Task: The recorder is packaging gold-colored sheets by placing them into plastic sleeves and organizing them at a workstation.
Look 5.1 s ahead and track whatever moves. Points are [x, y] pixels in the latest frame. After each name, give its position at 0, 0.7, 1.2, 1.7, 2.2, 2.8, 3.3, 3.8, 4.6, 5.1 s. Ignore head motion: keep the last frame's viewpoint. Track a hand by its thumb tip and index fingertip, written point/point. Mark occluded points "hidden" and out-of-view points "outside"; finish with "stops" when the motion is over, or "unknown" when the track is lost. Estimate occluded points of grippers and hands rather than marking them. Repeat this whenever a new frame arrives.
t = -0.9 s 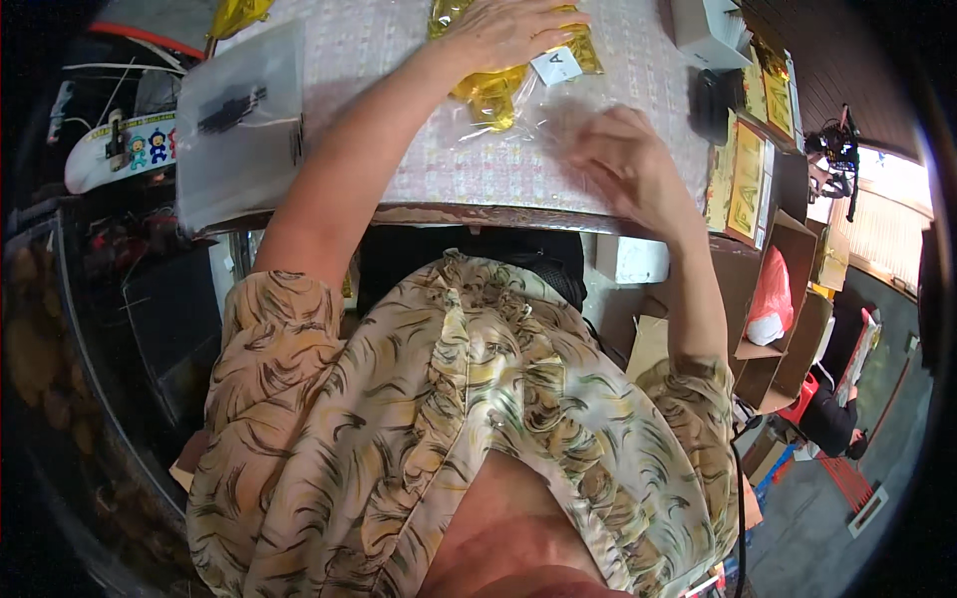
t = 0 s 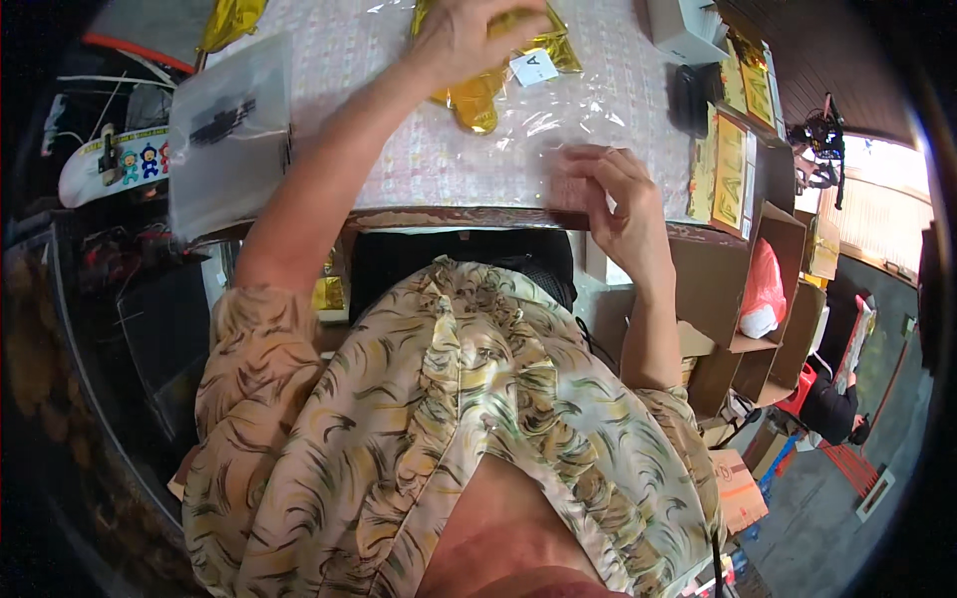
gold foil letter balloon: [490, 57] [493, 36] [508, 43] [501, 41] [506, 30] [513, 16] [499, 1] outside hidden outside
clear plastic sleeve: [556, 123] [550, 121] [570, 86] [582, 39] [564, 31] outside [463, 29] [481, 25] [188, 263] [160, 311]
left hand: [541, 27]/[548, 2] [567, 86]/[545, 81] [537, 35]/[531, 22] [504, 39]/outside unknown
right hand: [588, 192]/[569, 179] [590, 183]/[568, 156] [558, 54]/[555, 40] [563, 20]/[569, 23] [557, 7]/[561, 19] outside outside unknown

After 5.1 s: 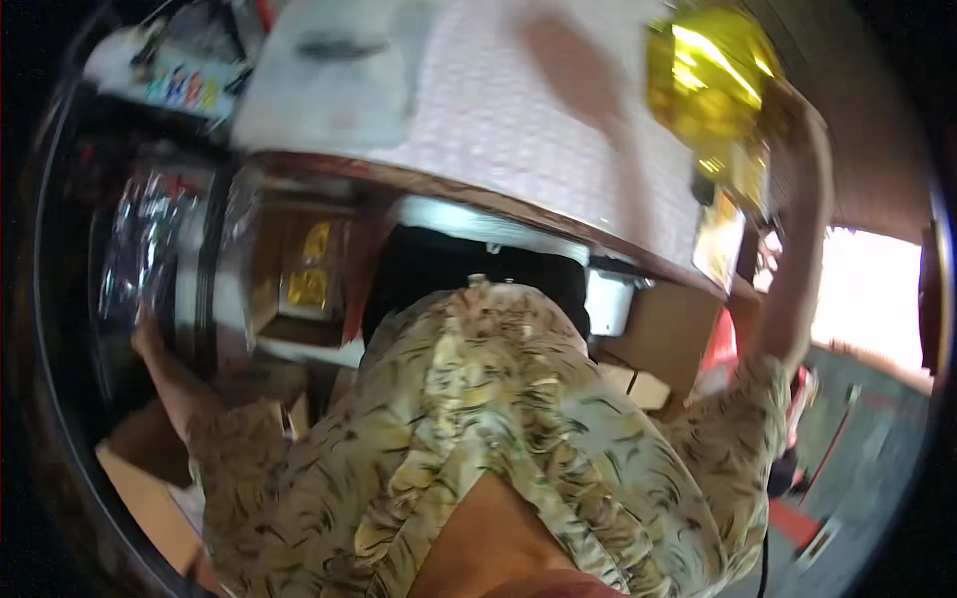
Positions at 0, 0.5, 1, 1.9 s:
gold foil letter balloon: [713, 84] [638, 87] [649, 119] [560, 46]
left hand: [156, 313]/[145, 308] [335, 89]/[332, 50] [696, 60]/[684, 54] outside
right hand: [769, 76]/[759, 73] [708, 89]/[702, 84] [725, 104]/[696, 103] [682, 104]/[680, 96]

